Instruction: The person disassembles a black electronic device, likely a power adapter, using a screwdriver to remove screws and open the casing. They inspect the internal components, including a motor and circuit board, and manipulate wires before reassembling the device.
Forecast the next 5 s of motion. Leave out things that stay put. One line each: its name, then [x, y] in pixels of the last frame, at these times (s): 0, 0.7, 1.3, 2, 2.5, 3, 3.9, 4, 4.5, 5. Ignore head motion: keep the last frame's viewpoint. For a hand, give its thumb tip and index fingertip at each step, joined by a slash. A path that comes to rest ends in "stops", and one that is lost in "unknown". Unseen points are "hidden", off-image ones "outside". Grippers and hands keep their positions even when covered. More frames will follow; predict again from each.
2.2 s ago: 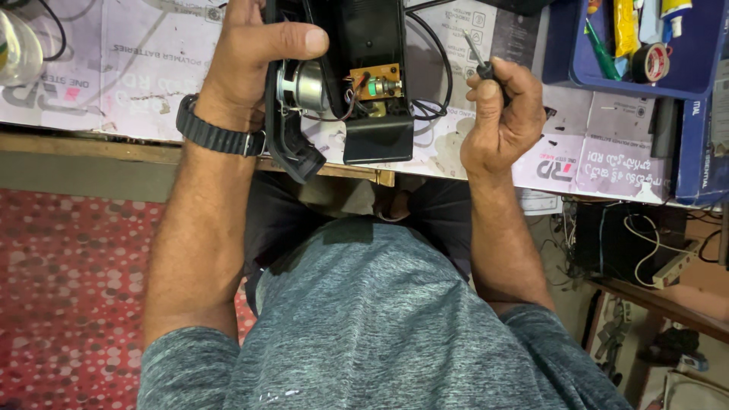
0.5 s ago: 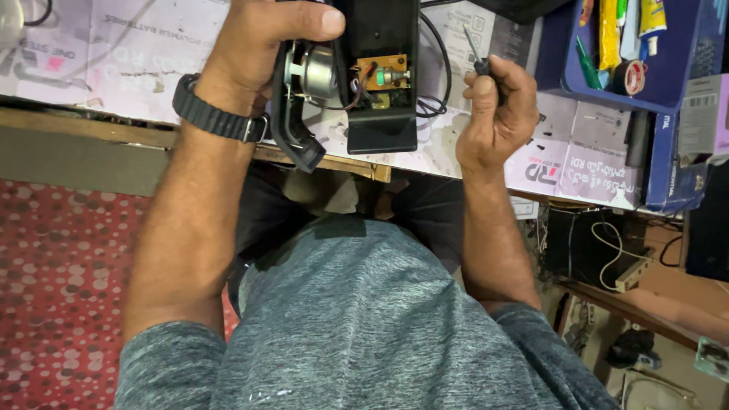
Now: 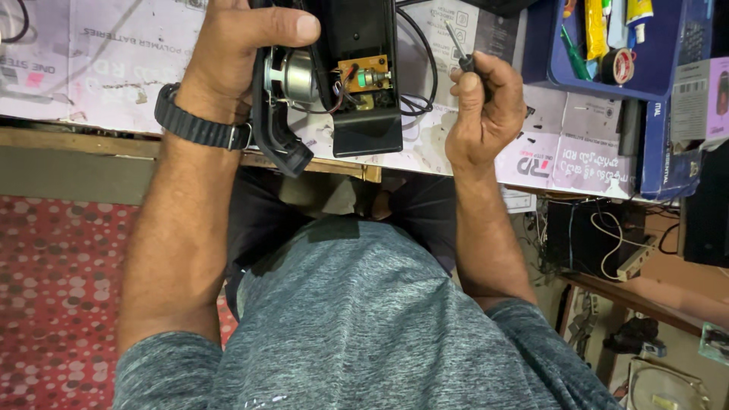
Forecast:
opened black speaker unit: [336, 68] [328, 64] [328, 63] [332, 53] [336, 53] [339, 55] stops
black-handled screwdriver: [468, 65] [456, 66] [468, 69] [438, 87] [436, 81] [417, 76] [401, 67] [401, 68] [401, 68] [388, 69]
left hand: [307, 29]/outside [300, 30]/outside [302, 26]/outside [316, 25]/[306, 9] [324, 34]/[308, 11] [331, 34]/[319, 17] [330, 32]/[316, 20] [330, 31]/[314, 22] [331, 32]/[310, 25] [331, 32]/[321, 22]
right hand: [469, 77]/[479, 59] [457, 76]/[470, 62] [466, 77]/[480, 69] [449, 89]/[460, 74] [439, 90]/[456, 73] [415, 87]/[434, 74] [401, 81]/[418, 65] [402, 80]/[419, 65] [400, 80]/[417, 67] [395, 87]/[395, 67]

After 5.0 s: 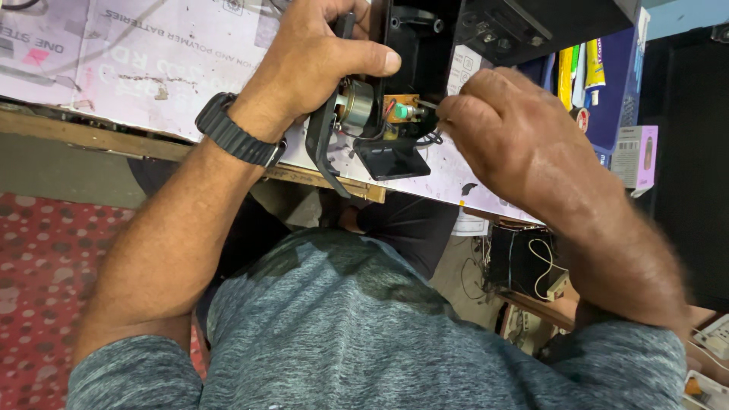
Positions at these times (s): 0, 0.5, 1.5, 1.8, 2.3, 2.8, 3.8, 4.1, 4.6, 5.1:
left hand: [390, 64]/[378, 51] [395, 72]/[376, 54] [394, 75]/[372, 55] [396, 72]/[382, 51] [398, 72]/[386, 47] [403, 71]/[387, 54] [403, 72]/[385, 55] [403, 71]/[385, 51] [404, 70]/[386, 54] [404, 65]/[387, 47]
right hand: [444, 125]/[449, 107] [434, 135]/[449, 119] [449, 137]/[439, 112] [461, 141]/[444, 120] [456, 128]/[448, 109] [458, 134]/[450, 104] [448, 119]/[448, 93] [454, 125]/[437, 112] [451, 116]/[445, 97] [457, 121]/[444, 103]

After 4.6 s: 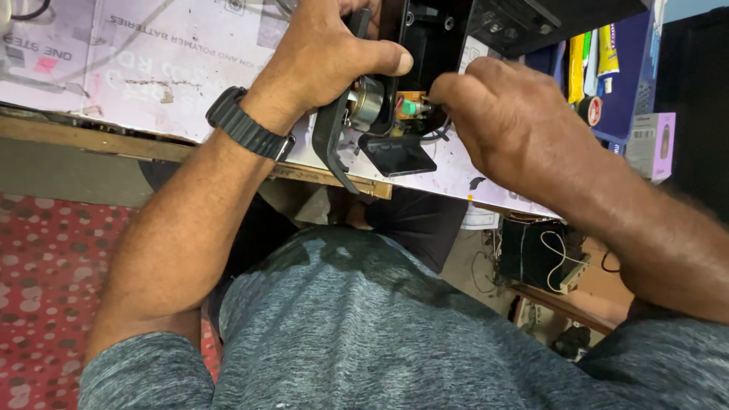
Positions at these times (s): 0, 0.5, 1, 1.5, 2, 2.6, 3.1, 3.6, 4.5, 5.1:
black-handled screwdriver: [437, 102] [441, 103] [445, 103] [441, 102] [477, 80] [436, 106] [427, 108] stops
left hand: [401, 62]/[383, 46] [401, 57]/[383, 40] [400, 56]/[383, 40] [401, 56]/[382, 40] [400, 57]/[383, 43] [407, 53]/[392, 33] [407, 52]/[390, 35] [408, 49]/[395, 34] [412, 52]/[397, 47] [418, 54]/[398, 46]
right hand: [449, 107]/[442, 87] [455, 112]/[442, 94] [442, 115]/[444, 91] [450, 118]/[441, 95] [490, 89]/[484, 84] [447, 92]/[445, 90] [431, 90]/[438, 88] [432, 93]/[438, 88] [445, 99]/[466, 97] [461, 110]/[475, 106]

